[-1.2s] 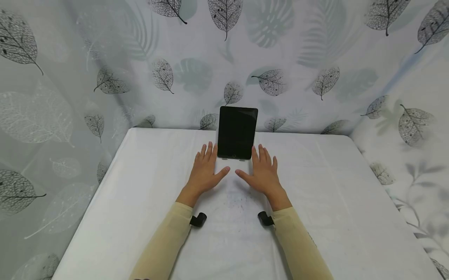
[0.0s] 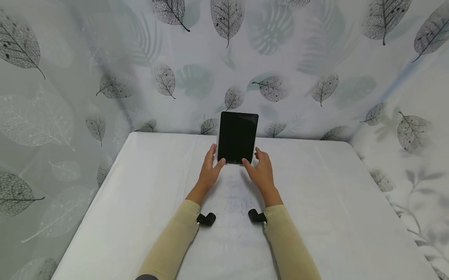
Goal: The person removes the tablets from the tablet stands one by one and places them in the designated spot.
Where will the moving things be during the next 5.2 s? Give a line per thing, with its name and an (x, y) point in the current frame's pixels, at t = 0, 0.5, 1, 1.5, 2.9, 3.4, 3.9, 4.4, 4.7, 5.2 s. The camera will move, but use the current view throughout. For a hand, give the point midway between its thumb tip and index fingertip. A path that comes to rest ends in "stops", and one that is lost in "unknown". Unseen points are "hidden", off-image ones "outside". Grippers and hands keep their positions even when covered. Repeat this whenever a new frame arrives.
black tablet: (237, 138) (237, 138) (238, 138) (237, 138) (238, 138) (241, 136) (233, 132) (217, 129) (206, 130) (197, 141)
left hand: (221, 151) (224, 154) (224, 153) (222, 153) (222, 154) (224, 152) (218, 149) (203, 147) (192, 148) (182, 157)
right hand: (252, 153) (252, 154) (251, 156) (250, 157) (252, 158) (254, 154) (249, 149) (235, 145) (224, 145) (213, 153)

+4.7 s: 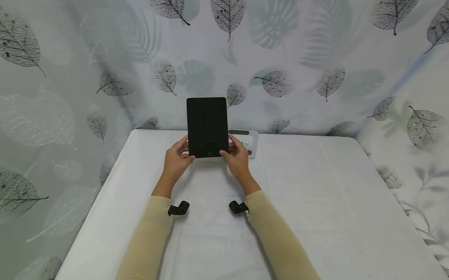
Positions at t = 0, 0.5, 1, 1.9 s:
black tablet: (208, 128) (198, 139) (195, 146) (193, 151)
left hand: (193, 146) (183, 154) (180, 161) (178, 161)
right hand: (226, 142) (215, 151) (210, 158) (208, 163)

